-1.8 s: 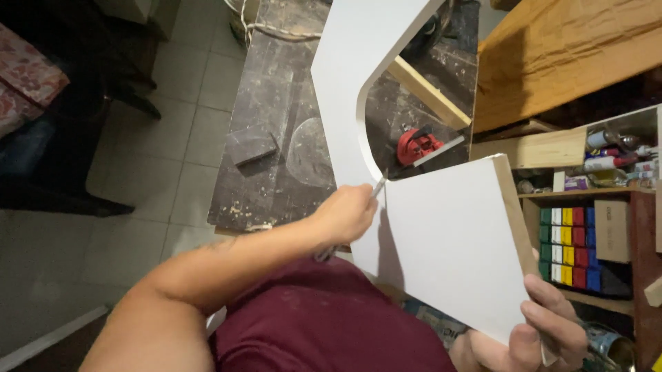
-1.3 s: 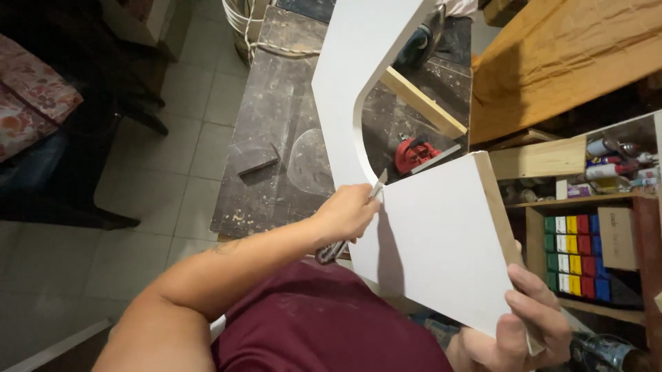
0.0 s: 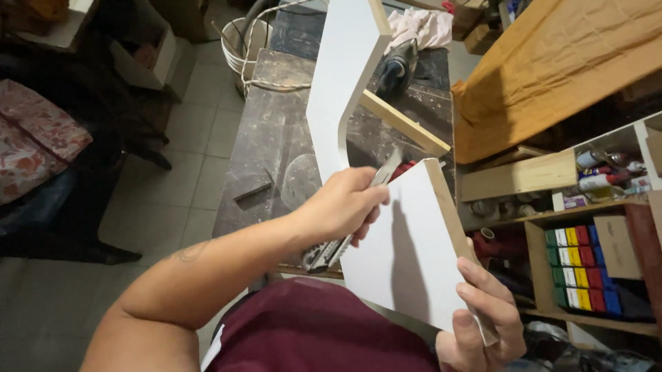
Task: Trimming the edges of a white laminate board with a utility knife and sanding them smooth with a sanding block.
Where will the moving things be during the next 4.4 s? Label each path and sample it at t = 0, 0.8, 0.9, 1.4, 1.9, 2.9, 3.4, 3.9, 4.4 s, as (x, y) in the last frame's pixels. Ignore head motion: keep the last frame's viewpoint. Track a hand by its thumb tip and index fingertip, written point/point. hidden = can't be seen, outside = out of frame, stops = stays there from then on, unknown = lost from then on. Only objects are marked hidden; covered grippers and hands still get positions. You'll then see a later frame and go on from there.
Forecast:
white laminate board with U-shaped cutout: (333, 163) (338, 183) (337, 184) (337, 181) (336, 179) (330, 177) stops
utility knife: (350, 219) (292, 112) (297, 76) (307, 73) (319, 69) (304, 121) (306, 148) (319, 167) (316, 174)
left hand: (385, 197)/(383, 208) (320, 114)/(330, 101) (338, 85)/(341, 65) (349, 83)/(345, 67) (356, 80)/(348, 67) (338, 127)/(329, 119) (333, 147)/(321, 151) (333, 166)/(325, 177) (333, 174)/(323, 184)
right hand: (468, 313)/(460, 300) (471, 304)/(466, 292) (471, 303)/(464, 292) (478, 310)/(467, 298) (466, 326)/(468, 302) (469, 323)/(475, 304) (474, 328)/(468, 305) (478, 336)/(470, 310) (459, 329)/(468, 308)

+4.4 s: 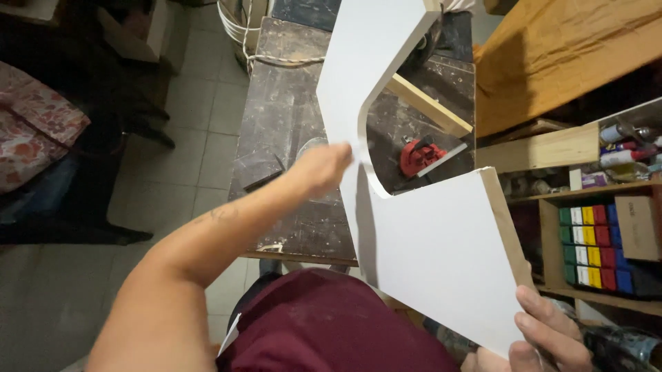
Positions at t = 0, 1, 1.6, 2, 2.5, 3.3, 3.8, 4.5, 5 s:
white laminate board with U-shaped cutout: (355, 179) (354, 168) (354, 173) (357, 177) (361, 175) (381, 205) (384, 189) (335, 162) (333, 147)
utility knife: (333, 160) (344, 187) (353, 227) (359, 238) (369, 233) (425, 167) (392, 135) (457, 125) (461, 126)
left hand: (352, 160)/(340, 171) (360, 184)/(347, 195) (384, 198)/(377, 225) (387, 202)/(386, 228) (400, 197)/(398, 222) (461, 179)/(486, 154) (422, 124)/(403, 136) (478, 136)/(448, 118) (481, 136)/(453, 126)
right hand: (506, 352)/(520, 333) (510, 366)/(515, 334) (513, 368)/(515, 331) outside/(517, 331) (525, 334)/(512, 321) (514, 332)/(508, 308) (523, 309)/(545, 288) (476, 216)/(513, 182) (462, 187)/(499, 156)

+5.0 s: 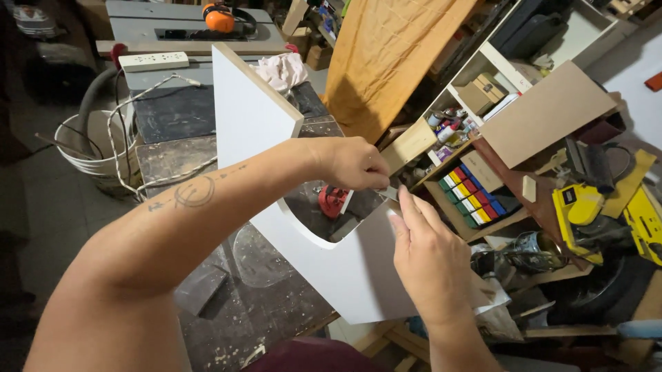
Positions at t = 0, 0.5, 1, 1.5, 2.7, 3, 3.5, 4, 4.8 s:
white laminate board with U-shaped cutout: (294, 238) (294, 235) (294, 233) (294, 233) (284, 240) (298, 241) (321, 244) (323, 244) (317, 241)
utility knife: (367, 180) (367, 184) (363, 186) (354, 195) (248, 298) (247, 304) (264, 195) (274, 215) (304, 263)
left hand: (382, 181)/(362, 182) (383, 186)/(367, 191) (381, 190)/(359, 189) (369, 196)/(349, 199) (273, 281)/(261, 295) (268, 281)/(259, 288) (273, 188)/(257, 206) (290, 209)/(273, 227) (317, 263)/(304, 225)
right hand: (393, 218)/(401, 190) (395, 219)/(402, 197) (397, 218)/(397, 199) (403, 219)/(394, 199) (441, 246)/(425, 217) (462, 275)/(448, 236) (465, 267)/(445, 250) (466, 265)/(448, 249) (467, 275)/(447, 252)

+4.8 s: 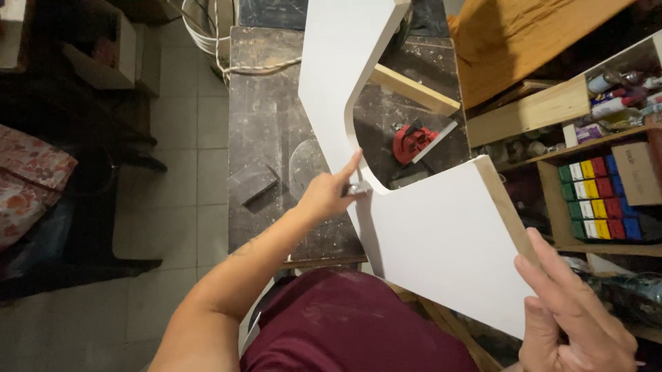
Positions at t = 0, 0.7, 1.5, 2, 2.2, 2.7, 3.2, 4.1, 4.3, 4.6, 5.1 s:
white laminate board with U-shaped cutout: (350, 170) (341, 177) (353, 184) (367, 179) (369, 170) (363, 167) (358, 168) (343, 160) (340, 158) (339, 166) (336, 163)
utility knife: (343, 192) (297, 221) stops
gray sanding block: (252, 182) (252, 182) (341, 145) (349, 136) (371, 171) (370, 169) (347, 142) (400, 173) (388, 171) (386, 182) (429, 147)
left hand: (361, 197)/(361, 153) (323, 209)/(314, 207) (355, 161)/(359, 130) (363, 157)/(366, 128) (374, 176)/(372, 151) (371, 177)/(374, 150) (352, 166)/(363, 138) (386, 175)/(395, 152) (386, 186)/(387, 152) (388, 200)/(383, 158) (416, 193)/(419, 137)
right hand: (530, 292)/(515, 250) (528, 280)/(514, 253) (521, 286)/(497, 261) (518, 288)/(494, 268) (522, 283)/(499, 268) (521, 287)/(502, 256) (517, 289)/(496, 259) (524, 278)/(509, 255) (522, 271)/(502, 261) (524, 276)/(502, 265) (524, 274)/(495, 274)

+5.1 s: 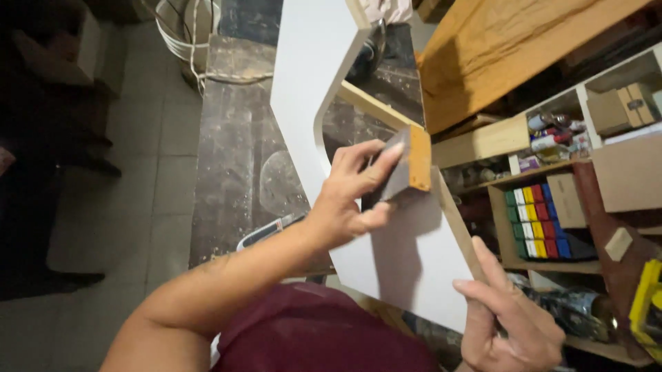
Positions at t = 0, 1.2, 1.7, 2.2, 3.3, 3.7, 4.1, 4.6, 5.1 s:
white laminate board with U-shaped cutout: (314, 178) (323, 190) (315, 188) (320, 179) (341, 172) (336, 162) (330, 171) (324, 176) (331, 176)
gray sanding block: (399, 168) (321, 169) (310, 118) (339, 63) (344, 171) (337, 184) (340, 197) (295, 196) (256, 195)
left hand: (387, 210)/(391, 159) (322, 193)/(332, 167) (297, 129)/(328, 125) (320, 79)/(356, 86) (334, 182)/(343, 154) (322, 199)/(335, 168) (326, 210)/(335, 179) (299, 177)/(293, 150) (334, 188)/(333, 158)
right hand: (482, 284)/(457, 285) (477, 278)/(461, 270) (475, 283)/(455, 272) (471, 314)/(450, 269) (490, 267)/(472, 263) (487, 270)/(473, 267) (486, 272)/(468, 269) (481, 269)/(463, 258) (489, 269)/(469, 262)

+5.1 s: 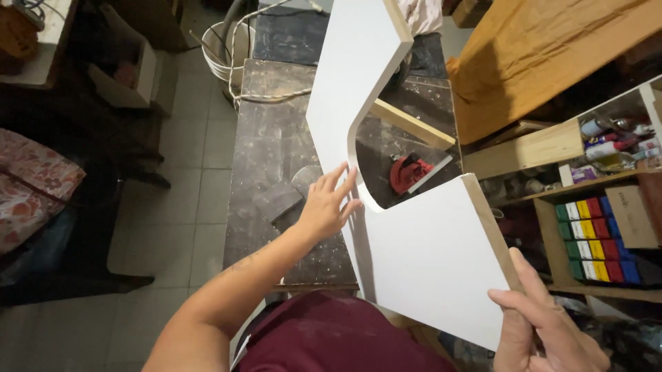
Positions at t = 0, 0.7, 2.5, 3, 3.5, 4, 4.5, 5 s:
white laminate board with U-shaped cutout: (345, 191) (346, 196) (292, 202) (246, 205) (270, 191) (273, 179) (295, 173) (297, 174)
utility knife: (298, 241) (298, 241) (215, 223) (48, 360) (101, 337) (156, 287) (261, 250) (242, 200)
gray sanding block: (281, 206) hidden (231, 185) (55, 290) (124, 277) (176, 256) (287, 247) (304, 241)
left hand: (358, 198)/(356, 169) (342, 150)/(345, 156) (240, 208)/(233, 209) (73, 340)/(132, 303) (119, 298)/(129, 299) (179, 271)/(176, 269) (284, 276)/(261, 239) (248, 198)/(248, 207)
right hand: (512, 294)/(491, 284) (512, 293)/(487, 291) outside outside (153, 370)/(175, 365) (189, 332)/(197, 324) (277, 193)/(273, 171) (277, 190)/(270, 168)

